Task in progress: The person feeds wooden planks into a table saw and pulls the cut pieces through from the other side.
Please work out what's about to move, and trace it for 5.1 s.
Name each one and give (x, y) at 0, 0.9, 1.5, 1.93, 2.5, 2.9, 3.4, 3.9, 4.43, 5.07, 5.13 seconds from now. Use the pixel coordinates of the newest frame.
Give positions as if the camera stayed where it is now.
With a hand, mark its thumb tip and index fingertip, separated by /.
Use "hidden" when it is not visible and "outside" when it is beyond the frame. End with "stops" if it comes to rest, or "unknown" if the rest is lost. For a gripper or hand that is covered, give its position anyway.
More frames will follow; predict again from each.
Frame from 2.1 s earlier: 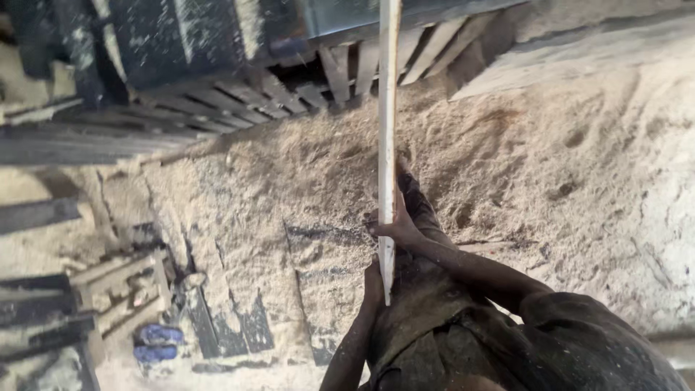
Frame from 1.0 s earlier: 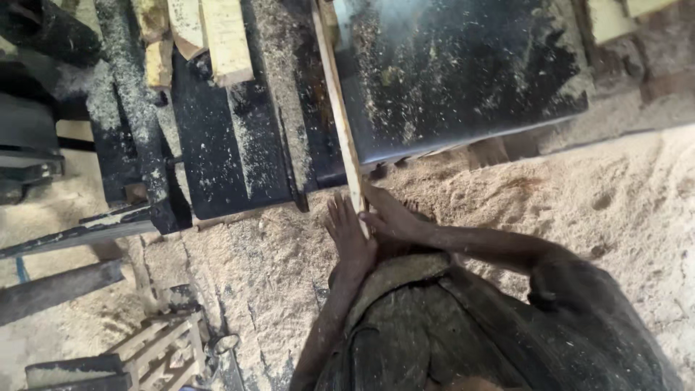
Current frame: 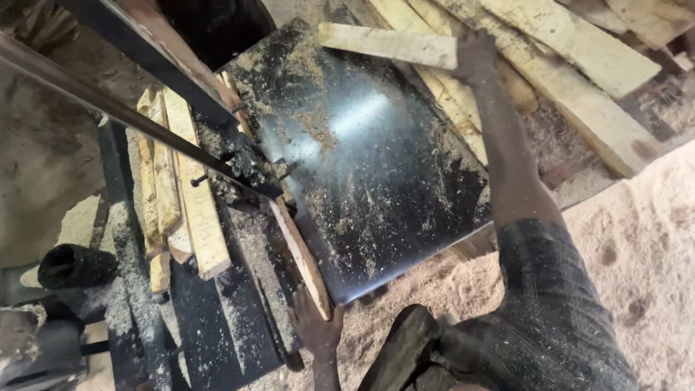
short bark-edged plank: (391, 45) (318, 354) (295, 342) (270, 337) (263, 269) (267, 266) (226, 275) hidden hidden hidden hidden
long pale yellow plank: hidden hidden hidden hidden hidden (460, 156) (334, 285) outside outside (263, 331) (258, 325)
left hand: (343, 303)/(302, 287) outside outside outside (290, 341)/(290, 331) (324, 357)/(298, 343) (356, 386)/(347, 369) outside outside outside outside
right hand: (448, 79)/(461, 37) outside/(338, 352) (302, 366)/(315, 326) outside/(310, 371) (287, 319)/(288, 301) (403, 178)/(416, 166) (375, 377)/(383, 348) outside outside (262, 353)/(270, 307) (261, 349)/(267, 303)

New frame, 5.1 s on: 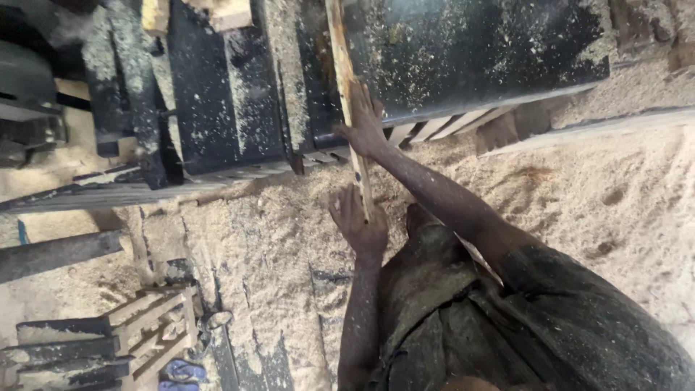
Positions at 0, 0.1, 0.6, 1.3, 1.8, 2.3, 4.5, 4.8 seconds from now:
long pale yellow plank: (349, 98) (345, 89) (322, 35) (340, 39) hidden hidden hidden hidden
tapered yellow plank: hidden hidden hidden (497, 69) (410, 202) (345, 206) (313, 8) (286, 47)
left hand: (373, 201)/(355, 184) (372, 193)/(352, 177) (337, 115)/(314, 106) (372, 102)/(334, 91) (401, 289)/(414, 298) (395, 334)/(385, 310) (361, 109)/(327, 89) (403, 214)/(401, 198)
right hand: (330, 125)/(357, 80) (329, 122)/(353, 74) (341, 99)/(349, 73) (463, 140)/(497, 114) (398, 248)/(415, 212) (342, 250)/(357, 196) unknown

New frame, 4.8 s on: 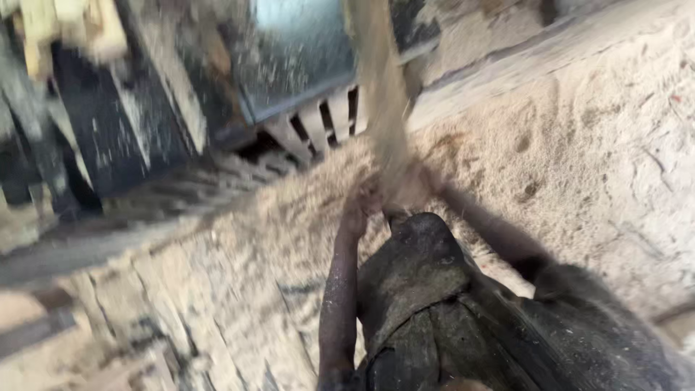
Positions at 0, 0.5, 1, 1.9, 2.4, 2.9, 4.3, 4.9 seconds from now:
long orange-edged plank: (380, 92) (314, 254) (294, 249) (208, 106) (202, 34) (184, 19) hidden hidden
narrow brown wood scrap: hidden hidden hidden hidden hidden (424, 24) (502, 170) (502, 170)
green bark-covered slab: hidden hidden hidden hidden hidden hidden (164, 141) (127, 82)
left hand: (368, 189)/(365, 177) (399, 379)/(380, 378) (385, 381)/(352, 363) (249, 182)/(228, 176) (215, 91)/(188, 92) (236, 105)/(214, 101) (178, 211)/(134, 189) (159, 138)/(140, 136)
right hand: (398, 155)/(401, 141) (303, 278)/(312, 230) (283, 239)/(287, 201) (267, 60)/(257, 28) outside (395, 6)/(394, 5) (169, 172)/(176, 136) (149, 117)/(153, 79)

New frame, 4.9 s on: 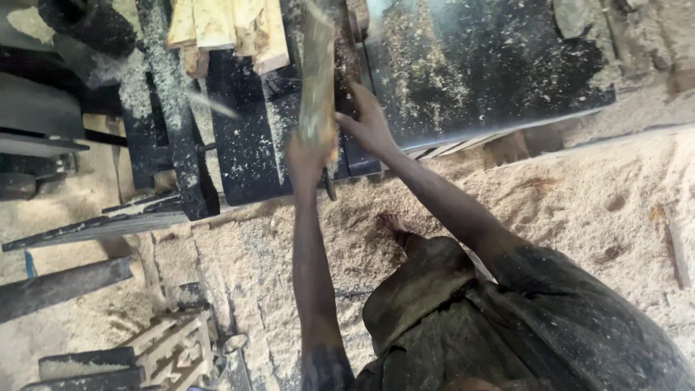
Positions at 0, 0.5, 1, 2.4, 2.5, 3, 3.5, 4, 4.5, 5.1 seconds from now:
green bark-covered slab: (317, 71) (432, 259) hidden hidden hidden hidden hidden hidden hidden hidden
long bark-edged plank: hidden outside (519, 25) (392, 233) (376, 222) (358, 142) (346, 72) (346, 59) (322, 57) hidden
golden bark-backed plank: hidden hidden hidden hidden hidden hidden hidden outside (428, 100) (348, 195)
left hand: (332, 139)/(307, 130) (413, 311)/(396, 277) (561, 117)/(514, 71) (421, 377)/(408, 353) (422, 365)/(413, 343) (398, 289)/(382, 268) (376, 191)/(348, 171) (353, 154)/(331, 146) (384, 183)/(385, 169) (396, 337)/(384, 298)
right hand: (335, 116)/(350, 75) (463, 214)/(462, 205) outside (369, 223)/(388, 193) (351, 235)/(377, 185) (339, 170)/(364, 126) (335, 62)/(356, 31) (509, 2)/outside (422, 199)/(448, 162) (355, 286)/(371, 232)

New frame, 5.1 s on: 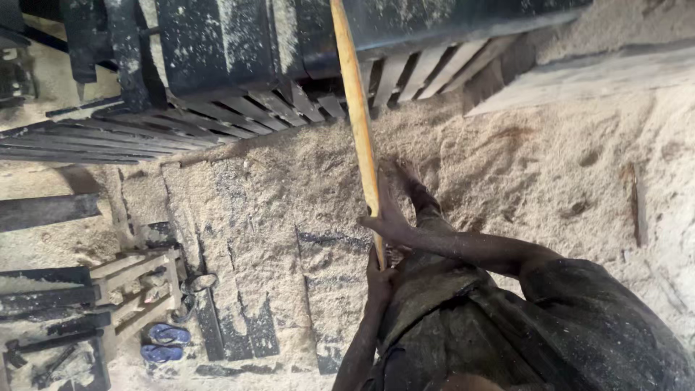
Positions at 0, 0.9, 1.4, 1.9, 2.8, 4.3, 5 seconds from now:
golden bark-backed plank: (359, 125) outside outside outside hidden hidden hidden
narrow tan plank: hidden hidden hidden outside (331, 56) outside outside
left hand: (393, 274)/(382, 239) (354, 87)/(331, 50) (342, 5)/outside (393, 69)/(358, 41) (362, 177)/(338, 160) (371, 74)/(320, 34) (381, 73)/(341, 45)
right hand: (358, 222)/(379, 168) (321, 17)/outside outside (457, 55)/(488, 30) (322, 92)/(340, 42) outside outside

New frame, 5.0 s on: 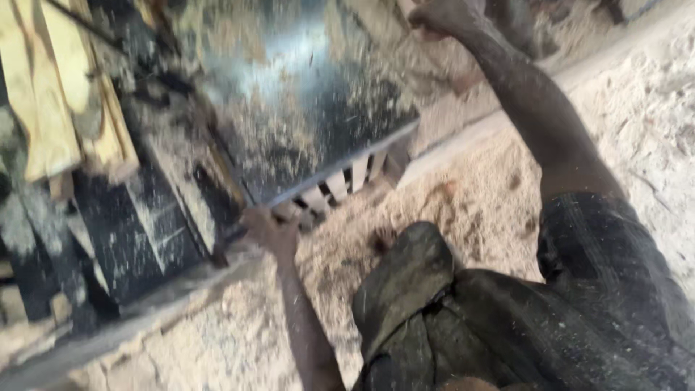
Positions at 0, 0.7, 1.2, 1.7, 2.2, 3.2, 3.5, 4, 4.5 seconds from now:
reddish tapered plank: hidden (323, 280) (241, 270) (225, 222) (201, 201) (177, 204) hidden hidden hidden
wavy pale plank with a wide end: hidden hidden hidden hidden hidden (319, 197) (314, 305) (255, 335) (228, 277)
left hand: (300, 216)/(260, 208) (380, 388)/(368, 357) (299, 350)/(300, 332) (265, 283)/(262, 271) (251, 265)/(235, 251) (323, 273)/(322, 257) outside/(360, 387) outside (301, 369)/(303, 339)
right hand: (424, 28)/(439, 5) (318, 327)/(323, 274) (228, 268)/(234, 222) (217, 208)/(223, 180) (237, 249)/(233, 218) (319, 287)/(347, 240) outside/(335, 348) outside/(269, 339) (243, 330)/(246, 288)

